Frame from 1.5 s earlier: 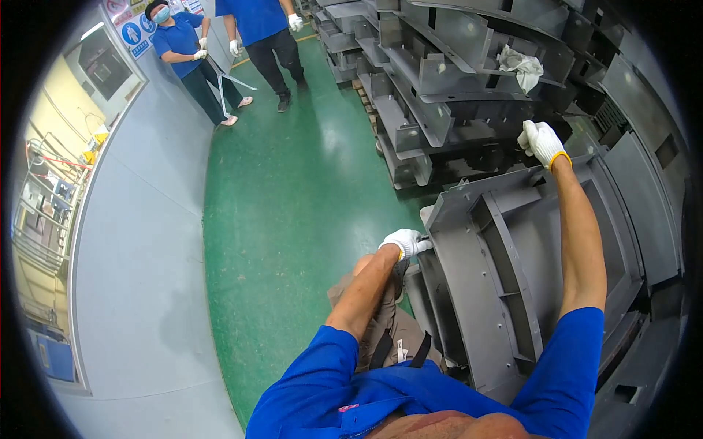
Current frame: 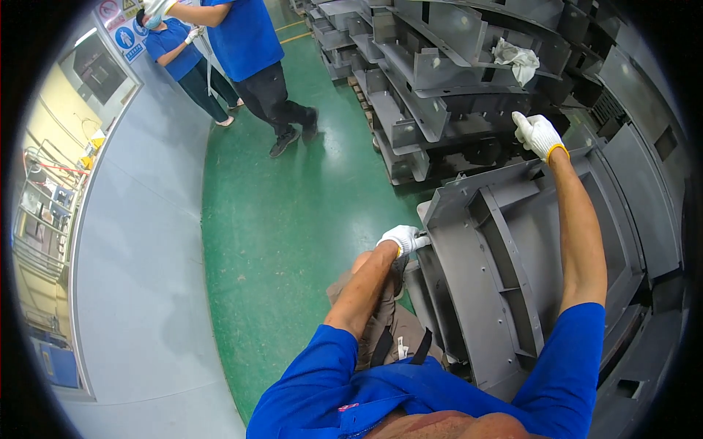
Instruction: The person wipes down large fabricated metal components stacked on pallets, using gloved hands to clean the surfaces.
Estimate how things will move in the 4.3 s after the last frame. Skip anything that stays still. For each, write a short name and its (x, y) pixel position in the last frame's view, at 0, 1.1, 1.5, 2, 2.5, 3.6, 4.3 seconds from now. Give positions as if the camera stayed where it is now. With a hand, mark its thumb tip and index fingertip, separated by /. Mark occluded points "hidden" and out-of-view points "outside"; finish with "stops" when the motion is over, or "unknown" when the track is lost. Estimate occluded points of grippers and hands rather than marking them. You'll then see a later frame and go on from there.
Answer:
right hand: (515, 114)/(523, 138) (523, 135)/(520, 138) (522, 131)/(522, 135) (517, 124)/(521, 136) stops

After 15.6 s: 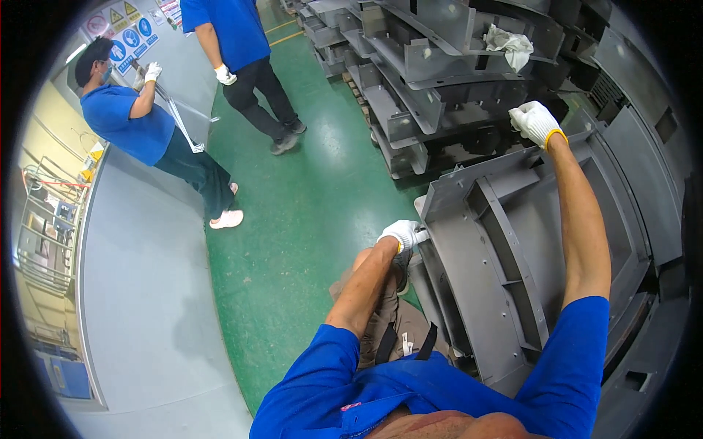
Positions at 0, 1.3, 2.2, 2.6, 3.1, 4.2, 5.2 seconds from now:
left hand: (430, 235)/(421, 231) (431, 234)/(424, 230) (432, 235)/(424, 231) (432, 234)/(423, 230) (433, 234)/(425, 230) (433, 235)/(424, 228) (401, 225)/(401, 223)
right hand: (513, 111)/(518, 124) (513, 111)/(517, 124) (514, 112)/(518, 124) (513, 112)/(518, 125) (513, 112)/(519, 125) (519, 98)/(524, 126) (515, 98)/(518, 116)

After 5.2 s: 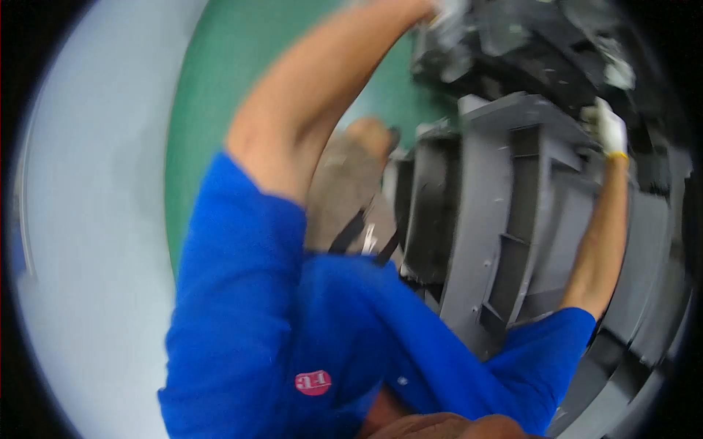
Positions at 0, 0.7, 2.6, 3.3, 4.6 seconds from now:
left hand: (430, 115)/(427, 112) (272, 142)/(275, 141) outside (456, 145)/(468, 162) (474, 138)/(472, 146)
right hand: (603, 99)/(591, 112) (614, 118)/(604, 119) (617, 93)/(611, 106) (610, 97)/(600, 108) (628, 110)/(616, 118)

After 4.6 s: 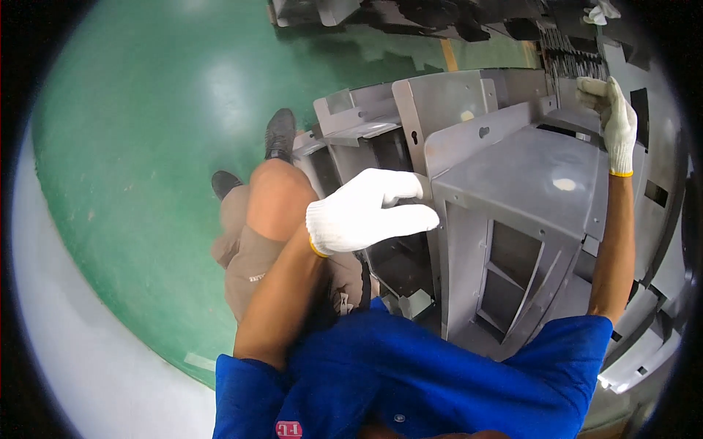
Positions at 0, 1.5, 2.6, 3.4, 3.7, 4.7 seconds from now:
left hand: (430, 217)/(425, 213) (562, 97)/(515, 49) (590, 177)/(577, 149) (592, 183)/(580, 158) stops
right hand: (611, 82)/(589, 80) (618, 88)/(595, 76) (602, 80)/(586, 73) (588, 80)/(576, 71) (587, 79)/(574, 71) (588, 81)/(575, 79)

